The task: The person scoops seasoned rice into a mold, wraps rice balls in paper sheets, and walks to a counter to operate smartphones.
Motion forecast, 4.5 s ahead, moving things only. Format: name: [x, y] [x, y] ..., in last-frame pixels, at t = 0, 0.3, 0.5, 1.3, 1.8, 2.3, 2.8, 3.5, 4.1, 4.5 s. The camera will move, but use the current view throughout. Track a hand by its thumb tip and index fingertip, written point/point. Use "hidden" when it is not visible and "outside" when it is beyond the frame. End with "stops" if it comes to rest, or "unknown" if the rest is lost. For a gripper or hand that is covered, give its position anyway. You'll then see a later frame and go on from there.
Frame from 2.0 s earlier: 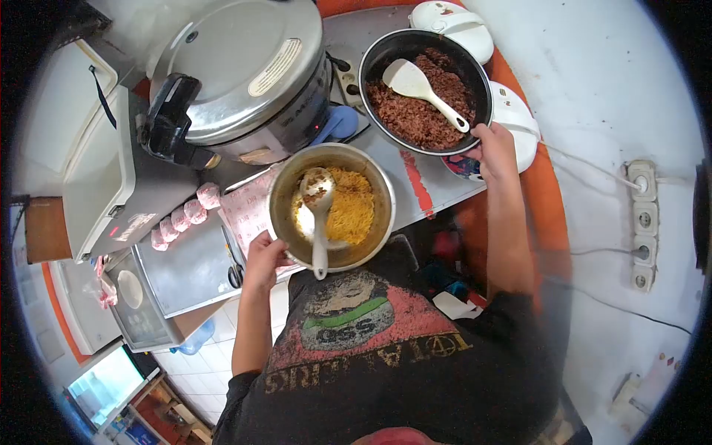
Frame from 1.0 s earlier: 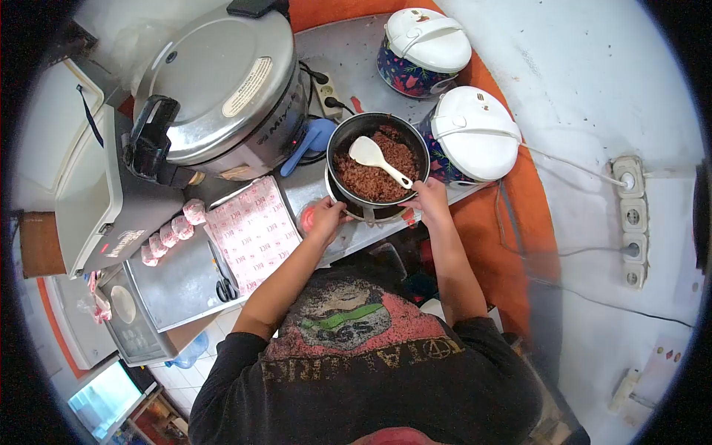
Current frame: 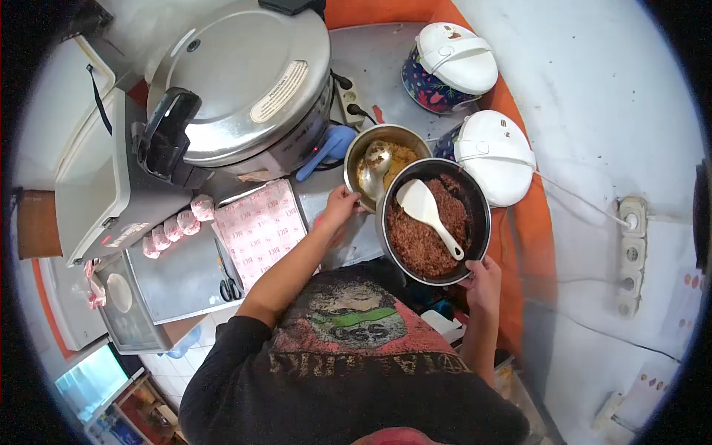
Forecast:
steel bowl of yellow rice with spoon: [385, 164] [388, 163] [388, 163] [264, 243] [168, 300] [143, 289] [139, 281] stops
black pot of red rice: [435, 221] [425, 232] [425, 231] [425, 200] [391, 195] [380, 187] [384, 184] [374, 188] stops
white rice paddle: [426, 214] [419, 224] [416, 224] [418, 192] [387, 195] [376, 184] [379, 182] [370, 178] [378, 166] [372, 196]
red plastic-lined rice mold: [327, 231] [327, 231] [327, 231] [327, 231] [327, 231] [327, 231] [327, 231] [327, 234] [301, 222] [321, 220]
left hand: [359, 193]/[358, 194] [355, 195]/[352, 199] [348, 202]/[338, 191] [246, 270]/[248, 267] [187, 330]/[187, 328] [162, 314]/[162, 313] [148, 317]/[151, 314] [318, 251]/[318, 224] [291, 232]/[301, 202] [310, 220]/[321, 201]
right hand: [469, 261]/[466, 254] [459, 270]/[457, 263] [459, 271]/[456, 263] [461, 239]/[460, 225] [421, 224]/[418, 220] [400, 224]/[400, 218] [402, 219]/[405, 228] [375, 193]/[390, 193] [384, 187]/[390, 183] [385, 203]/[386, 199]

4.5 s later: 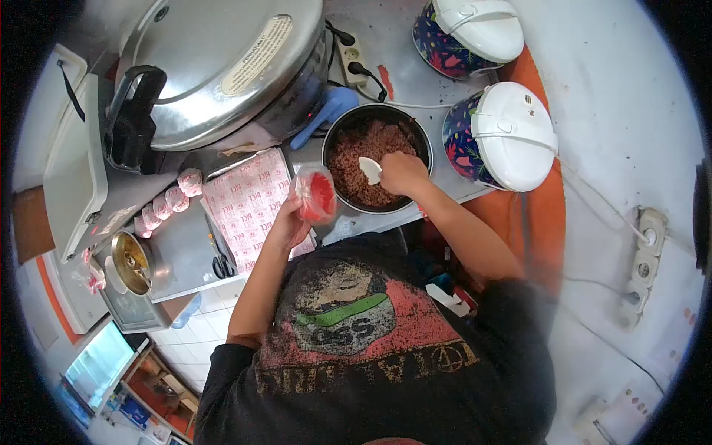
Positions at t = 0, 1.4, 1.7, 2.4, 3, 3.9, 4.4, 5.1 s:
white rice paddle: [373, 170] [402, 163] [402, 169] [373, 190] [376, 150] [371, 153] stops
red plastic-lined rice mold: [316, 195] [322, 170] [355, 162] [358, 150] [282, 204] [254, 215] [270, 194] [304, 209]
left hand: [300, 201]/[315, 176] [325, 173]/[315, 161] [352, 159]/[345, 145] [349, 139]/[372, 139] [254, 200]/[282, 186] [248, 246]/[222, 213] [227, 205]/[223, 187] [230, 219]/[231, 214]
right hand: [387, 179]/[389, 174] [410, 172]/[411, 173] [408, 185]/[405, 181] [388, 230]/[384, 209] [393, 173]/[402, 176] [244, 230]/[234, 216] [248, 222]/[248, 187] [286, 231]/[282, 201]

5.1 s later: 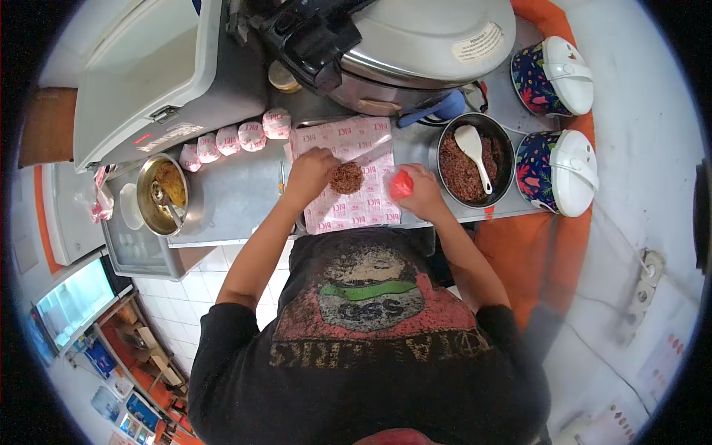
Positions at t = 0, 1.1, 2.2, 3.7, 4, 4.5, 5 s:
pink printed paper rice wrapper: [348, 175] [343, 186] [345, 181] [312, 179] [270, 179] [202, 186] [203, 190]
left hand: [333, 171]/[335, 166] [326, 211]/[330, 219] [326, 181]/[326, 176] [309, 199]/[310, 185] [273, 190]/[271, 176] [192, 188]/[195, 184] [376, 175]/[364, 154]
right hand: [394, 198]/[397, 169] [359, 217]/[351, 190] [365, 177]/[362, 173] [305, 190]/[315, 163] [258, 180]/[278, 159] [375, 166]/[374, 151] [481, 167]/[491, 168]

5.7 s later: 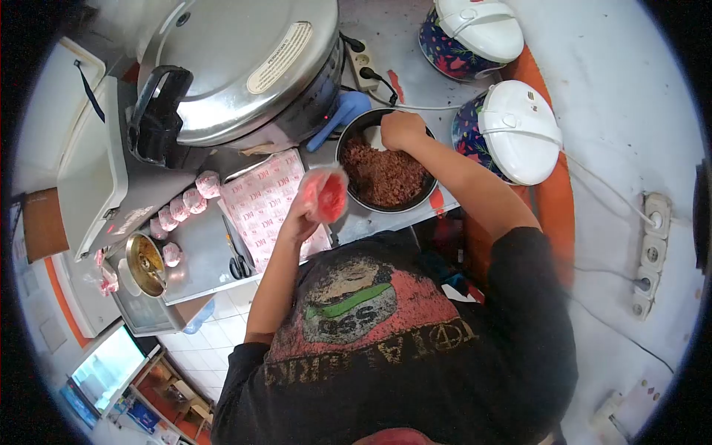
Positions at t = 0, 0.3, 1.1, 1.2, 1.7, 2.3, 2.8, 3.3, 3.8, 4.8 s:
white rice paddle: [377, 138] [370, 152] [393, 162] [401, 159] [382, 179] [418, 147] [361, 153] [366, 174] [382, 158] [381, 176]
red plastic-lined rice mold: [326, 195] [329, 179] [330, 164] [353, 164] [369, 165] [348, 154] [320, 159] [323, 161] [366, 156] [373, 166]
left hand: [311, 203]/[325, 173] [319, 184]/[333, 162] [344, 173]/[327, 152] [367, 170]/[342, 146] [363, 155]/[381, 151] [327, 147]/[351, 133] [293, 155]/[326, 135] [299, 156]/[324, 134] [363, 151]/[370, 135] [367, 162]/[377, 148]
right hand: [392, 135]/[394, 133] [387, 158]/[391, 153] [407, 170]/[408, 172] [413, 173]/[411, 173] [400, 213]/[394, 195] [434, 169]/[432, 168] [383, 158]/[381, 153] [383, 182]/[383, 190] [393, 200]/[393, 181] [391, 210]/[392, 190]

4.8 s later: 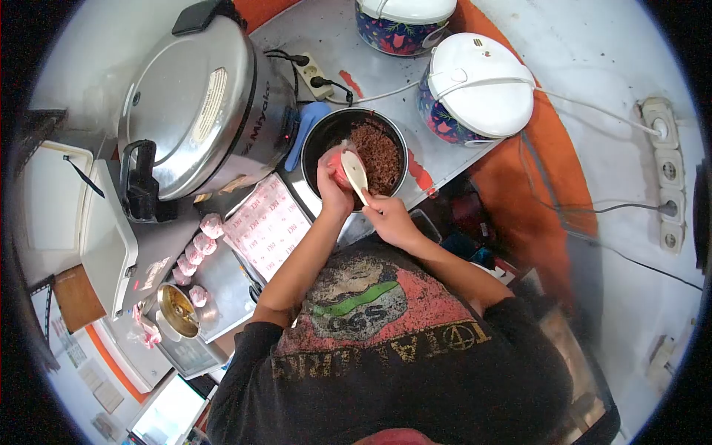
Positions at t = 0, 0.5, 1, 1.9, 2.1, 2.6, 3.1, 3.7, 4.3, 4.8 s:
red plastic-lined rice mold: [342, 167] [337, 161] [275, 234] [264, 240] [258, 232] [324, 217] stops
pink printed paper rice wrapper: [269, 224] [269, 224] [269, 224] [269, 224] [269, 224] [269, 224] [265, 242] [270, 241] [265, 246] [265, 240]
left hand: [333, 165]/[340, 150] [318, 164]/[331, 141] [253, 235]/[266, 219] [266, 264]/[246, 245] [242, 242]/[235, 226] [248, 227]/[234, 213] [258, 261]/[258, 256] [263, 266]/[261, 262] [261, 257]/[253, 249] [253, 243]/[253, 242]
right hand: [366, 205]/[362, 185] [360, 206]/[359, 186] [379, 152]/[377, 147] [264, 257]/[252, 234] [250, 254]/[245, 224] [311, 229]/[303, 210] [265, 252]/[250, 237] [294, 259]/[271, 245] [274, 246]/[275, 240] [279, 226]/[277, 224]

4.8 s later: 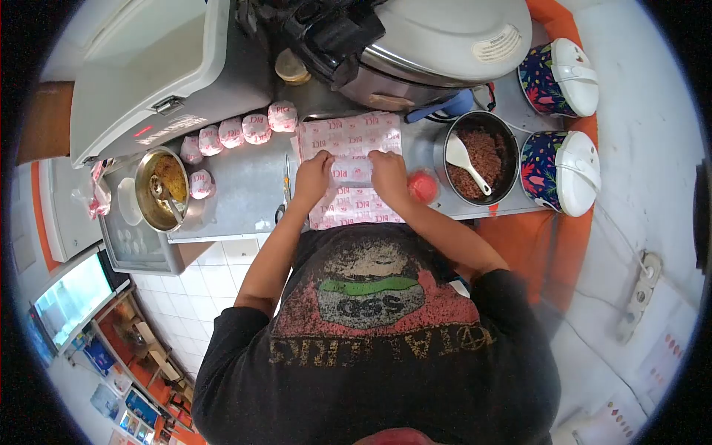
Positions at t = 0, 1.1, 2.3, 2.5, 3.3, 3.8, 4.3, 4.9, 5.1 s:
white rice paddle: [464, 160] [464, 160] [464, 160] [464, 160] [463, 161] [455, 152] [482, 146] [455, 168] [449, 162]
pink printed paper rice wrapper: [352, 169] [355, 171] [286, 176] [236, 177] [214, 165] [220, 166] stops
left hand: [334, 164]/[332, 163] [337, 176]/[339, 172] [289, 184]/[285, 173] [229, 181]/[229, 177] [226, 165]/[198, 171] [430, 217]/[442, 184] [432, 199]/[431, 172] [433, 182]/[441, 166] [433, 178]/[440, 166]
right hand: [376, 165]/[373, 161] [377, 159]/[378, 160] [281, 162]/[299, 152] [284, 175]/[302, 152] [472, 196]/[477, 190] [474, 174]/[482, 174] [509, 157]/[509, 152] [479, 177]/[479, 175] [476, 176]/[477, 179]

